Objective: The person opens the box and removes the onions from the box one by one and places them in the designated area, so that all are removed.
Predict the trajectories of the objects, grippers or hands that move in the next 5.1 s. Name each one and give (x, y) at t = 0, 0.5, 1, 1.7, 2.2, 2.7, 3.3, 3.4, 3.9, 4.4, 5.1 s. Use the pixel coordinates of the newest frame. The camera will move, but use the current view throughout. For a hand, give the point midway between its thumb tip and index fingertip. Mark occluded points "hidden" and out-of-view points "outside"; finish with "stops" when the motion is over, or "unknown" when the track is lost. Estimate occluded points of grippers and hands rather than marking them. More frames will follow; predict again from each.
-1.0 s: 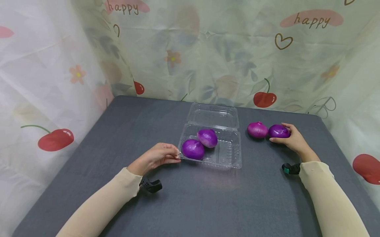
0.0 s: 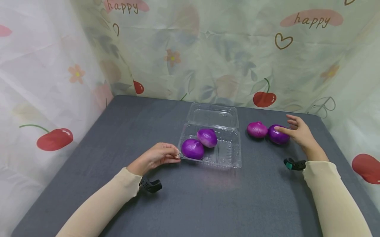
purple onion with pale patch: (207, 138) (207, 138) (207, 138) (207, 138) (206, 137) (207, 137) (223, 121) (229, 117) (257, 115) (264, 133) (256, 144)
right hand: (277, 120) (252, 111) (221, 126) (211, 131) (209, 133) (209, 133) (225, 120) (230, 116) (255, 113) (261, 130) (253, 141)

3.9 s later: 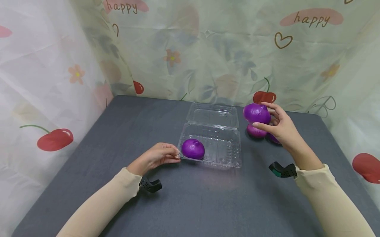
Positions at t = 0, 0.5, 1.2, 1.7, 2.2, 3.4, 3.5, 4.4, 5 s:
purple onion with pale patch: (257, 115) (264, 133) (256, 144) (256, 144) (256, 145) stops
right hand: (255, 113) (261, 130) (253, 141) (253, 142) (254, 143) (253, 143) (253, 143) (252, 143) (256, 141)

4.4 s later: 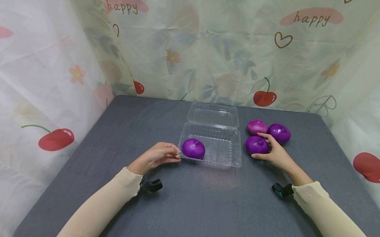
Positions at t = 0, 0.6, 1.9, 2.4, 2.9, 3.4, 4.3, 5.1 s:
round purple onion: (194, 149) (194, 149) (194, 149) (194, 149) (193, 148) (195, 147) (245, 113) (289, 135)
right hand: (252, 143) (256, 140) (210, 126) (196, 138) (193, 144) (194, 143) (244, 110) (287, 130)

